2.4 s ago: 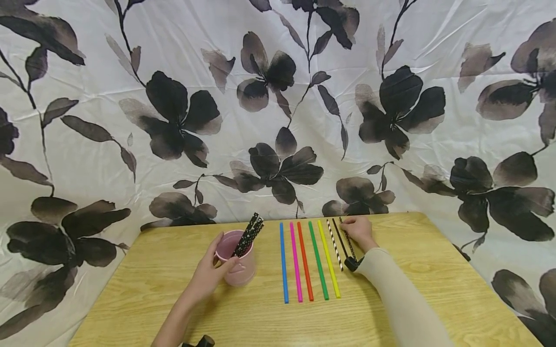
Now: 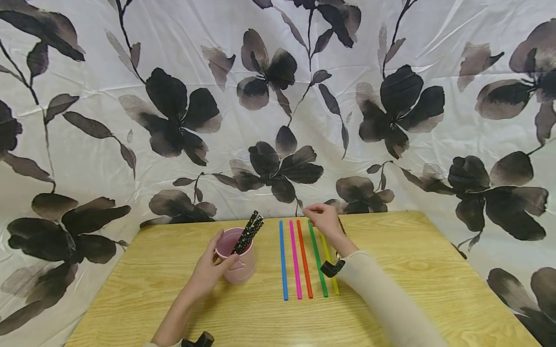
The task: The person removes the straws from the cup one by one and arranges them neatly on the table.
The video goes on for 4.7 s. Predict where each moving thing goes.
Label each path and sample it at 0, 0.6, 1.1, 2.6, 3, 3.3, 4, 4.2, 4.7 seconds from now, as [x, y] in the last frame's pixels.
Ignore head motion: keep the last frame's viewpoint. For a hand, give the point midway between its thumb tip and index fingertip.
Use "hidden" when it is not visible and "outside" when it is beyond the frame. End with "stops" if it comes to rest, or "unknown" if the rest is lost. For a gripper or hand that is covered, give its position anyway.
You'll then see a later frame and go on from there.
black straw with small pale pattern: hidden hidden [250, 236] [323, 209] [339, 214] [345, 222] [355, 234] [356, 236] [354, 239]
right hand: [296, 210] [255, 226] [248, 233] [316, 182] [331, 187] [335, 194] [339, 214] [340, 216] [338, 221]

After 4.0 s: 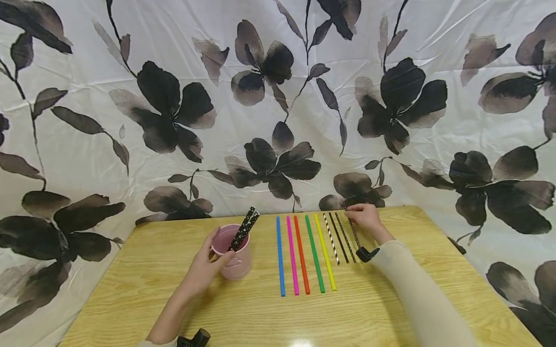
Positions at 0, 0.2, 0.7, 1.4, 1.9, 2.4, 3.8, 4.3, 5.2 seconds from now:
right hand: [337, 211] [337, 213] [336, 218] [336, 220] [335, 220] [336, 220] [287, 216] [258, 224] [243, 229]

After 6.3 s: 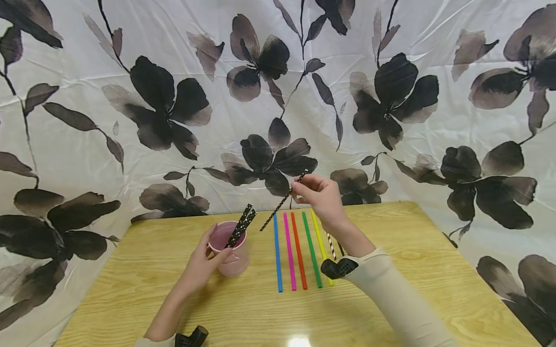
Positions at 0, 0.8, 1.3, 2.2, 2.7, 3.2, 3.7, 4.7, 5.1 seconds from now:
black straw with small pale pattern: [284, 200] [340, 202] [353, 215] [355, 224] [355, 228] stops
right hand: [285, 184] [328, 175] [335, 187] [339, 204] [338, 209] stops

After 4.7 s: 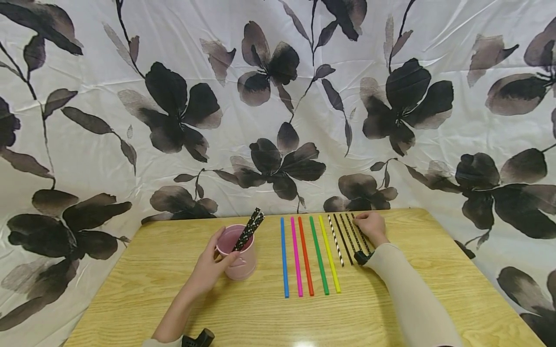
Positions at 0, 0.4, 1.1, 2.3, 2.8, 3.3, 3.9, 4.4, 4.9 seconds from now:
black straw with white spots: hidden hidden hidden hidden [249, 239] [285, 223] [341, 253] [354, 291] [359, 309]
right hand: [346, 219] [345, 219] [332, 203] [249, 228] [247, 229] [289, 203] [330, 221] [336, 254] [339, 272]

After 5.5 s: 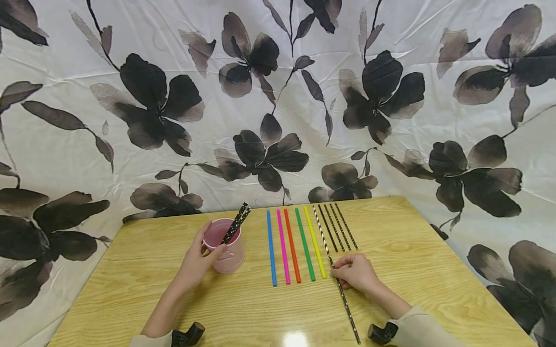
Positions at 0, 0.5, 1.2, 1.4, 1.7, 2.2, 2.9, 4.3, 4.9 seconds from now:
black straw with pale speckles: hidden hidden hidden hidden hidden hidden hidden [249, 219] [290, 219]
right hand: [323, 268] [323, 268] [323, 267] [324, 267] [324, 266] [295, 240] [241, 222] [251, 206] [291, 196]

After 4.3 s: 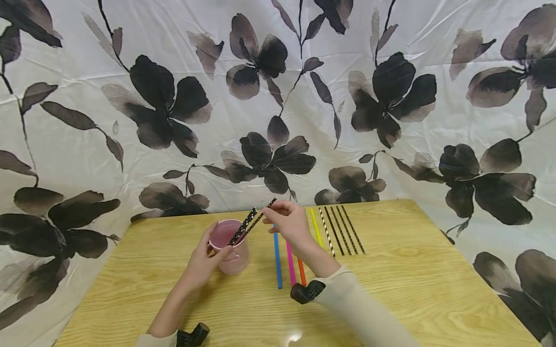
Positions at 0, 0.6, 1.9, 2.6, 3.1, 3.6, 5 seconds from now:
black straw with pale speckles: [255, 222] [296, 223] [355, 279] [361, 300] stops
right hand: [258, 209] [298, 199] [335, 245] [338, 265] stops

